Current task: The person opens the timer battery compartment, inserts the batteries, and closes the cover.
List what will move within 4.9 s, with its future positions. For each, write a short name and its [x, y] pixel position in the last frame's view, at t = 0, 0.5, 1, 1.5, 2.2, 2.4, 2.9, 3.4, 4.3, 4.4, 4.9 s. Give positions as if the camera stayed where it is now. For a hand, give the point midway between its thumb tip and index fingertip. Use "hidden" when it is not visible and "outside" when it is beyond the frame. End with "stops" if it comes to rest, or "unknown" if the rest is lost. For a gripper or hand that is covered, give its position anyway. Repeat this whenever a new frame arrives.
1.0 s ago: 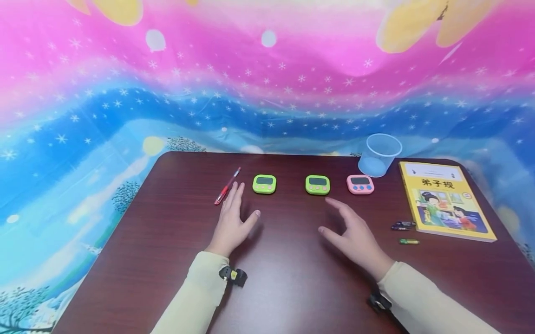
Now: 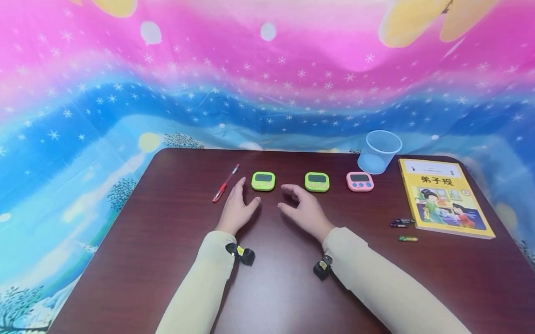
green digital timer: [263, 181] [263, 181] [263, 181] [264, 183] [267, 191] [270, 194] [274, 200] [288, 206] [316, 232] stops
left hand: [253, 187] [253, 180] [261, 180] [263, 183] [266, 192] [267, 195] [271, 201] [285, 206] [313, 232] stops
right hand: [283, 196] [276, 184] [274, 182] [274, 184] [278, 192] [280, 196] [285, 201] [299, 208] [328, 235] stops

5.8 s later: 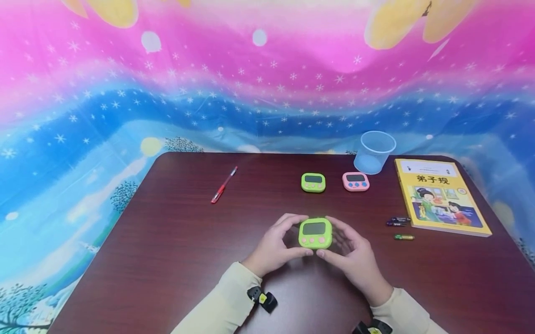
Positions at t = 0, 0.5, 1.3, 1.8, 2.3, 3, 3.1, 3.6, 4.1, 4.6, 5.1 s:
green battery cover: hidden hidden hidden hidden hidden hidden hidden [311, 240] [314, 238] [318, 233] [322, 234]
right hand: [325, 235] [323, 236] [321, 239] [317, 241] [315, 243] [314, 246] [315, 245] [324, 237] [327, 234] stops

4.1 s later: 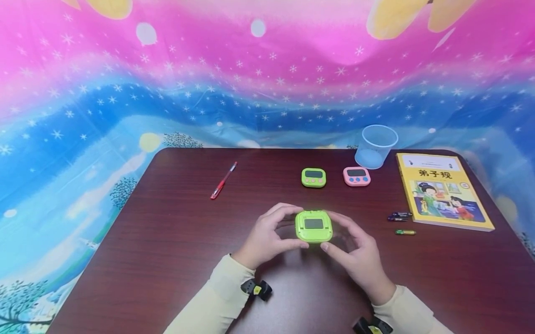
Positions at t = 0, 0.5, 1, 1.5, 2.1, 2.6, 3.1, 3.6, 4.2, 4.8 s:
green digital timer: [313, 226] [314, 222] [316, 224] [317, 225] [316, 235] [314, 235] [311, 227] [319, 226] [319, 236] [322, 241]
green battery cover: [314, 235] [319, 229] [322, 230] [326, 229] [327, 237] [325, 235] [321, 223] [327, 219] [322, 225] [323, 229]
left hand: [309, 230] [312, 227] [314, 231] [314, 234] [315, 234] [316, 238] [313, 234] [314, 230] [319, 237] [324, 246]

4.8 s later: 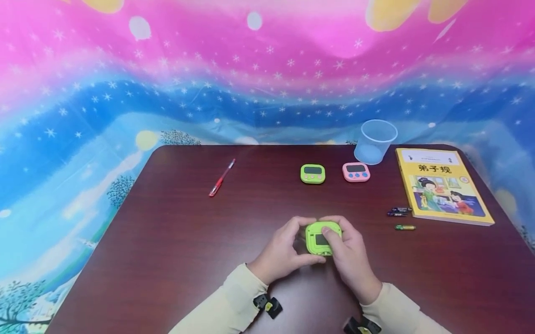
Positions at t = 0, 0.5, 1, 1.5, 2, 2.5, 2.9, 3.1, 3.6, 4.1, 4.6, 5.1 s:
green digital timer: [321, 238] [321, 240] [314, 240] [312, 238] [306, 231] stops
green battery cover: [322, 226] [321, 226] [316, 227] [322, 222] [332, 217] [332, 222] [332, 226] stops
left hand: [324, 242] [321, 243] [313, 242] [311, 241] [304, 234] stops
right hand: [324, 225] [323, 226] [325, 228] [331, 224] [341, 220] [341, 224] [342, 228] [343, 228] [344, 229] [344, 230] [345, 230] [349, 221]

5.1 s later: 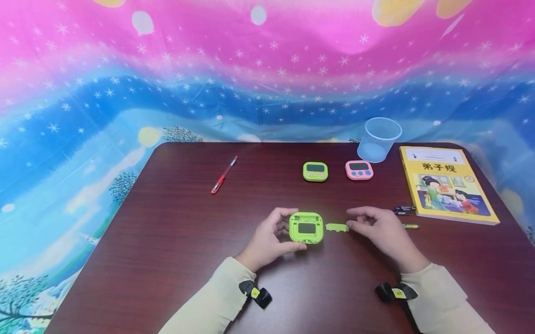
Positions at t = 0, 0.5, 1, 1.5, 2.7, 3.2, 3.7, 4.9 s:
green digital timer: [306, 227] [306, 226] [305, 227] [305, 227] [308, 228] [311, 229] [316, 237] [317, 241]
green and yellow battery: [410, 225] [407, 226] [403, 226] [403, 224] [356, 209] [329, 220] [320, 227] [317, 231]
left hand: [305, 230] [304, 229] [304, 229] [304, 229] [307, 230] [309, 232] [314, 238] [315, 243]
right hand: [352, 219] [383, 219] [408, 225] [408, 228] [362, 212] [338, 224] [329, 230] [331, 232]

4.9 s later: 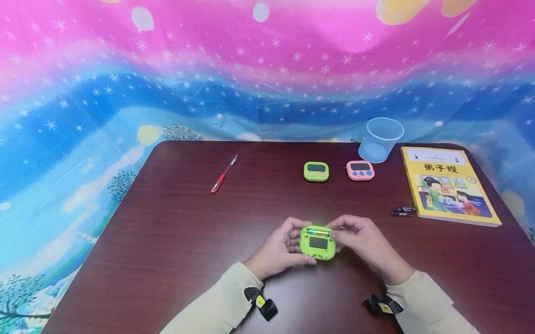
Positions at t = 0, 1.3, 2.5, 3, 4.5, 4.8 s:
green digital timer: [318, 242] [311, 230] [312, 231] [313, 233] [311, 229] [306, 225]
green battery cover: hidden [335, 227] [333, 215] [320, 222] [310, 218] [305, 215]
green and yellow battery: [318, 232] [311, 221] [312, 223] [308, 223] hidden hidden
left hand: [316, 244] [310, 230] [312, 233] [313, 234] [311, 228] [307, 219]
right hand: [332, 233] [346, 225] [345, 218] [334, 224] [319, 218] [315, 214]

